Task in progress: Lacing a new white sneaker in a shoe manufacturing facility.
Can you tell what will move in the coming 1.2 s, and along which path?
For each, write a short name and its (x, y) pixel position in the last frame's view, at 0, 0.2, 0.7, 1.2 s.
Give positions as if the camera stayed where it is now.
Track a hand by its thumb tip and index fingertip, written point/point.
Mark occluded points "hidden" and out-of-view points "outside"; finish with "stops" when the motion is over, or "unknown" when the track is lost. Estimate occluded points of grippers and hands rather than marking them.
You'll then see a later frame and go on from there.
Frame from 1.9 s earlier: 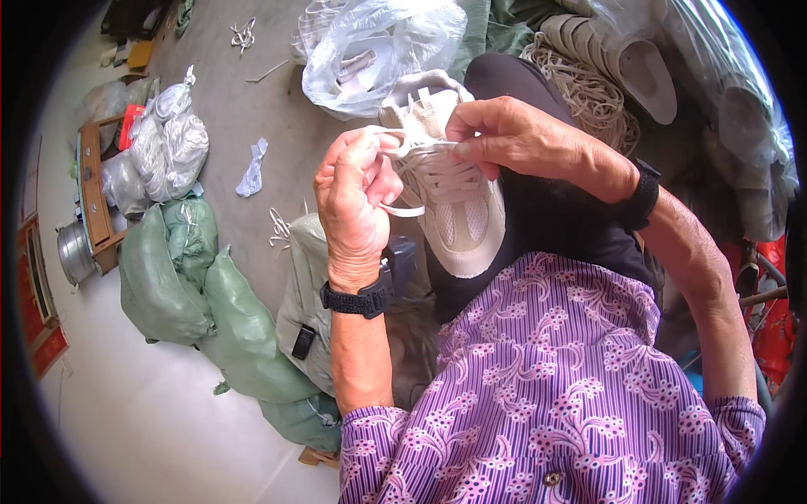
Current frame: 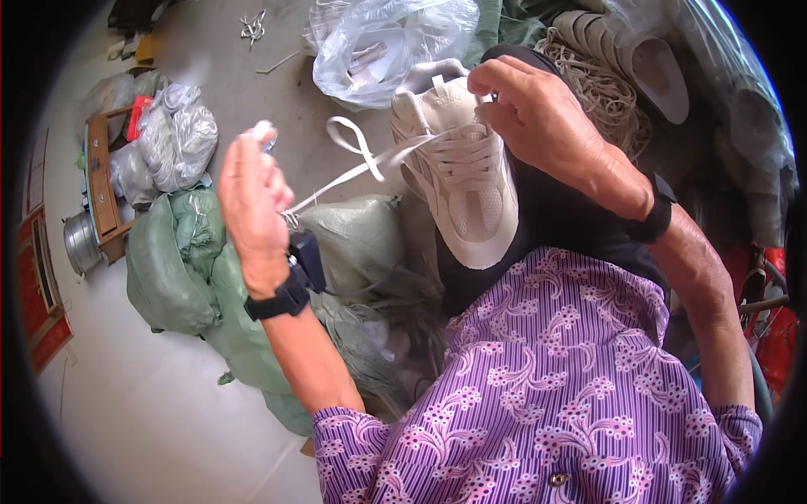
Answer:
white shoelace: (376, 161) (404, 143) (417, 170) (453, 153)
left hand: (253, 134)/(275, 132) (390, 140)/(407, 142) (371, 181)/(380, 183) (446, 166)/(450, 140)
right hand: (489, 108)/(472, 85) (442, 136)/(410, 106) (489, 159)/(479, 152) (466, 165)/(462, 158)

